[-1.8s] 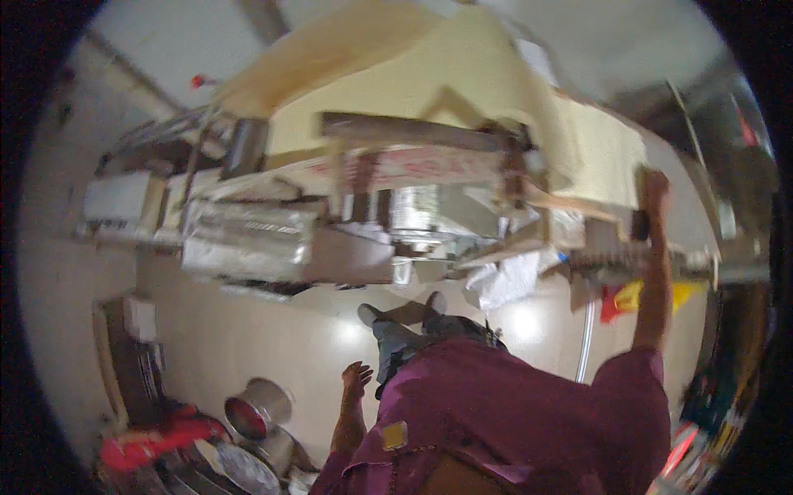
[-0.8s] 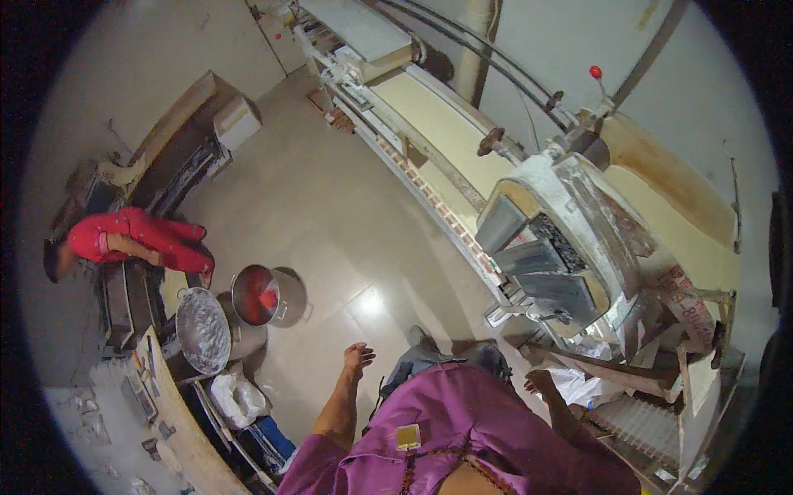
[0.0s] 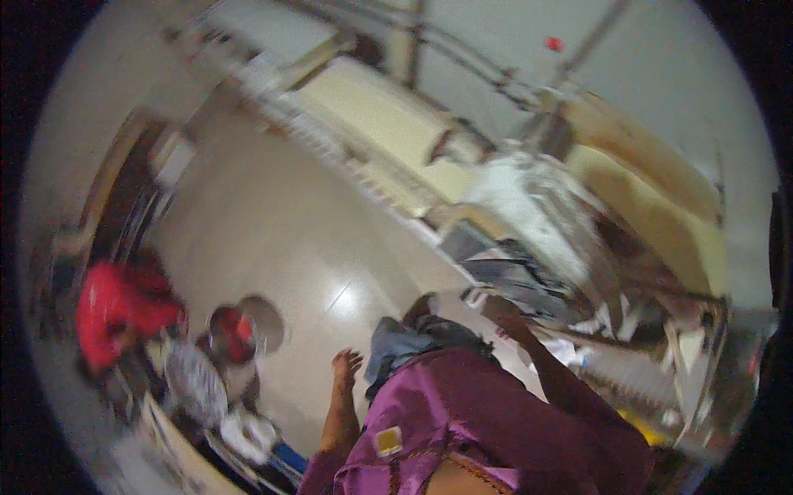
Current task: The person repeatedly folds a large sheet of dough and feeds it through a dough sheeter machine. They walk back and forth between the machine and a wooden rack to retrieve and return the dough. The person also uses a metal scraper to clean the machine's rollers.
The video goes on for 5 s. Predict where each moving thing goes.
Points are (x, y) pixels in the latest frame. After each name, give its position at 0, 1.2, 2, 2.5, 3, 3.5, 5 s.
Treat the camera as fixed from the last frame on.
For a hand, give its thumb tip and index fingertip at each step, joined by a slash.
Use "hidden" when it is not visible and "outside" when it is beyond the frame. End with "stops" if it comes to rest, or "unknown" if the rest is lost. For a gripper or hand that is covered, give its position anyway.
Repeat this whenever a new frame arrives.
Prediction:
long pale yellow dough sheet: (638, 210) (638, 210) (639, 224) (636, 230) (697, 248) (706, 220) (636, 230)
left hand: (347, 350)/(351, 348) (338, 266)/(341, 268) (388, 315)/(390, 315) (403, 300)/(402, 299) (412, 300)/(412, 299) (392, 292)/(392, 288) (407, 308)/(406, 307)
right hand: (505, 318)/(498, 322) (485, 378)/(482, 376) (693, 324)/(696, 322) (691, 328)/(697, 327) unknown

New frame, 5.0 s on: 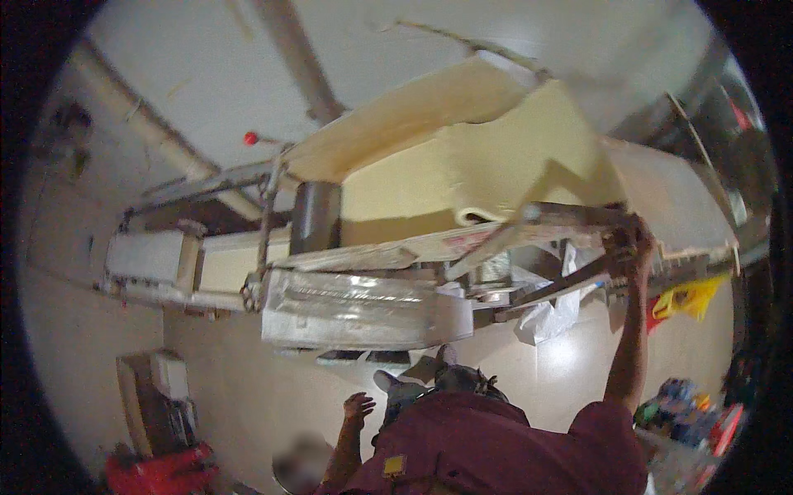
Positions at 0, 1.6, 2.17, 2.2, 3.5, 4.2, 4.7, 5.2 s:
long pale yellow dough sheet: (477, 167) (477, 167) (477, 167) (477, 167) (477, 167) (486, 182) (465, 171) (457, 178)
left hand: (362, 396)/(365, 393) (297, 411)/(303, 408) (261, 378)/(267, 377) (258, 376)/(264, 375) (263, 349)/(268, 350) (297, 371)/(302, 368) (303, 366)/(309, 363) (301, 379)/(306, 375)
right hand: (629, 228)/(627, 220) (412, 367)/(415, 371) (404, 391)/(404, 391) (400, 395)/(400, 396) (498, 385)/(493, 380) (610, 167)/(610, 167) (573, 81)/(592, 69) (526, 91)/(536, 81)

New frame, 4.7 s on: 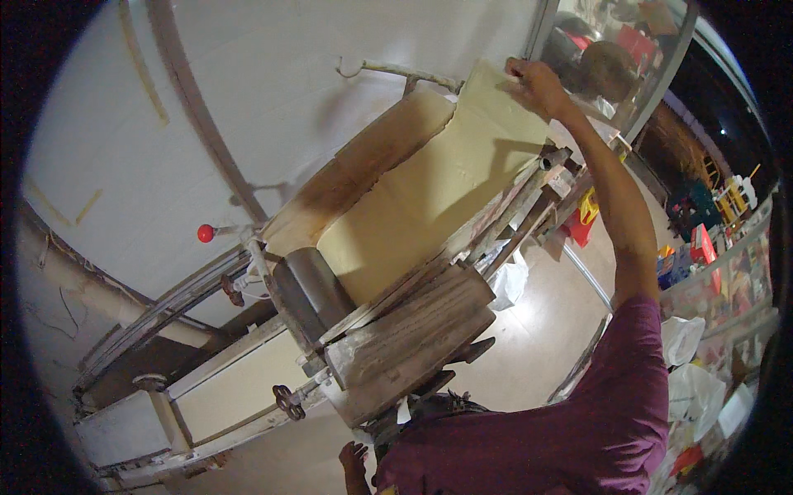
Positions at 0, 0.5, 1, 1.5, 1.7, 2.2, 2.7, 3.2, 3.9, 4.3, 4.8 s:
long pale yellow dough sheet: (428, 186) (421, 193) (417, 192) (265, 374) stops
left hand: (353, 445)/(354, 440) (357, 459)/(358, 453) (358, 457)/(358, 453) (345, 470)/(349, 467) (335, 472)/(336, 470) (296, 490)/(298, 487) (298, 486)/(302, 483) (288, 476)/(292, 474) (299, 486)/(301, 483) (301, 490)/(302, 485) (293, 484)/(296, 481)
right hand: (507, 88)/(517, 76) (474, 104)/(475, 95) (503, 102)/(498, 88) (440, 200)/(432, 179) (473, 304)/(466, 289) (387, 455)/(387, 451) (443, 455)/(444, 457) (432, 455)/(431, 454) (430, 449)/(427, 450) (427, 460)/(426, 457) (429, 459)/(427, 459)

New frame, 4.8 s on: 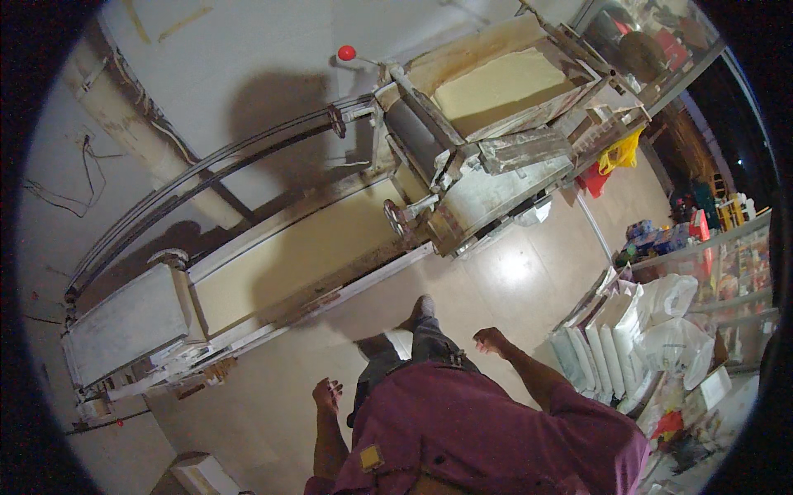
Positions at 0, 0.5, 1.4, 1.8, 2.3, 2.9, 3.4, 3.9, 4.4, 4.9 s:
left hand: (326, 380)/(328, 377) (328, 379)/(331, 378) (340, 370)/(341, 367) (362, 389)/(363, 385) (352, 372)/(353, 368) (355, 378)/(355, 374) (355, 373)/(353, 369) (358, 379)/(357, 375) stops
right hand: (478, 339)/(474, 340) (479, 340)/(478, 345) (536, 65)/(536, 61) (542, 82)/(542, 79) (540, 79)/(541, 77) (518, 76)/(523, 71) (515, 80)/(520, 81) (513, 83)/(513, 68) (513, 88)/(508, 81) (509, 82)/(509, 81)

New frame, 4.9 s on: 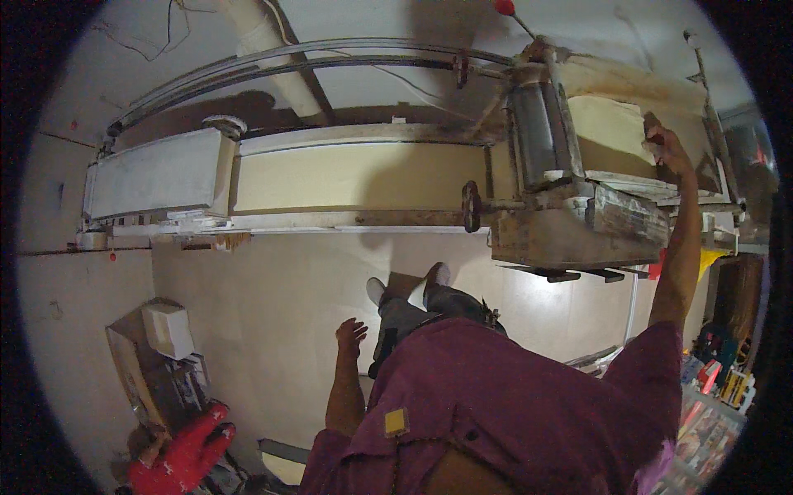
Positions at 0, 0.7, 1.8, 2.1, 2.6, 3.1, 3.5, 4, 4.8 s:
left hand: (351, 320)/(355, 317) (348, 319)/(350, 314) (324, 312)/(328, 308) (312, 322)/(316, 320) (311, 305)/(316, 303) (312, 313)/(316, 310) (310, 311)/(315, 310) (307, 317)/(310, 316) (307, 321)/(310, 318)
right hand: (653, 140)/(653, 138) (660, 128)/(664, 135) (461, 295)/(467, 296) (476, 325)/(471, 323) (460, 327)/(457, 324) (463, 331)/(455, 324) (468, 334)/(454, 321) (446, 317)/(444, 318) (439, 256)/(437, 260)

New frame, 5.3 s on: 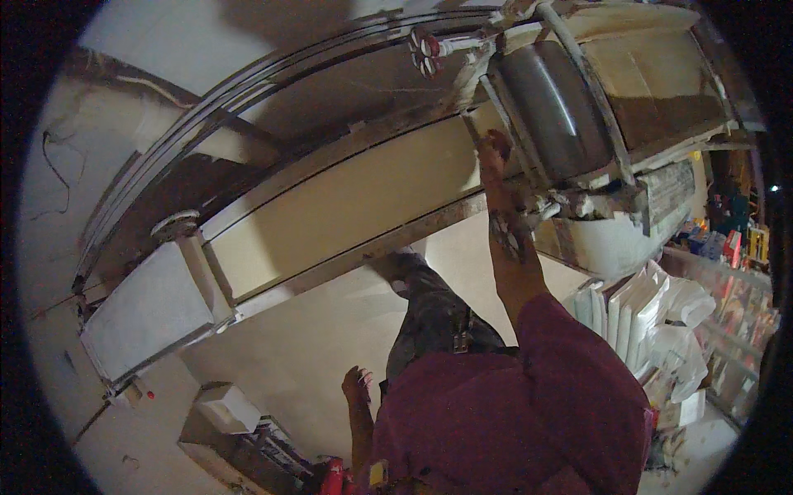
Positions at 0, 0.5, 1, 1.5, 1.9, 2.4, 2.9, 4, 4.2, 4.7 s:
long pale yellow dough sheet: (347, 200) (347, 199) (341, 204) (300, 228) (287, 241) (247, 252) (247, 252) hidden hidden hidden
small dough scrap: hidden hidden hidden hidden (383, 149) (307, 239) hidden hidden hidden hidden
left hand: (354, 372)/(356, 367) (347, 342)/(347, 339) (349, 304)/(351, 302) (362, 194)/(357, 176) (326, 204)/(318, 185) (301, 246)/(287, 237) (348, 328)/(344, 319) (460, 414)/(453, 407) (469, 413)/(459, 406) (518, 396)/(513, 387)
right hand: (482, 147)/(486, 142) (491, 145)/(502, 139) (444, 132)/(453, 119) (366, 164)/(368, 159) (375, 154)/(379, 153) (313, 229)/(309, 226) (347, 309)/(334, 302) outside outside outside

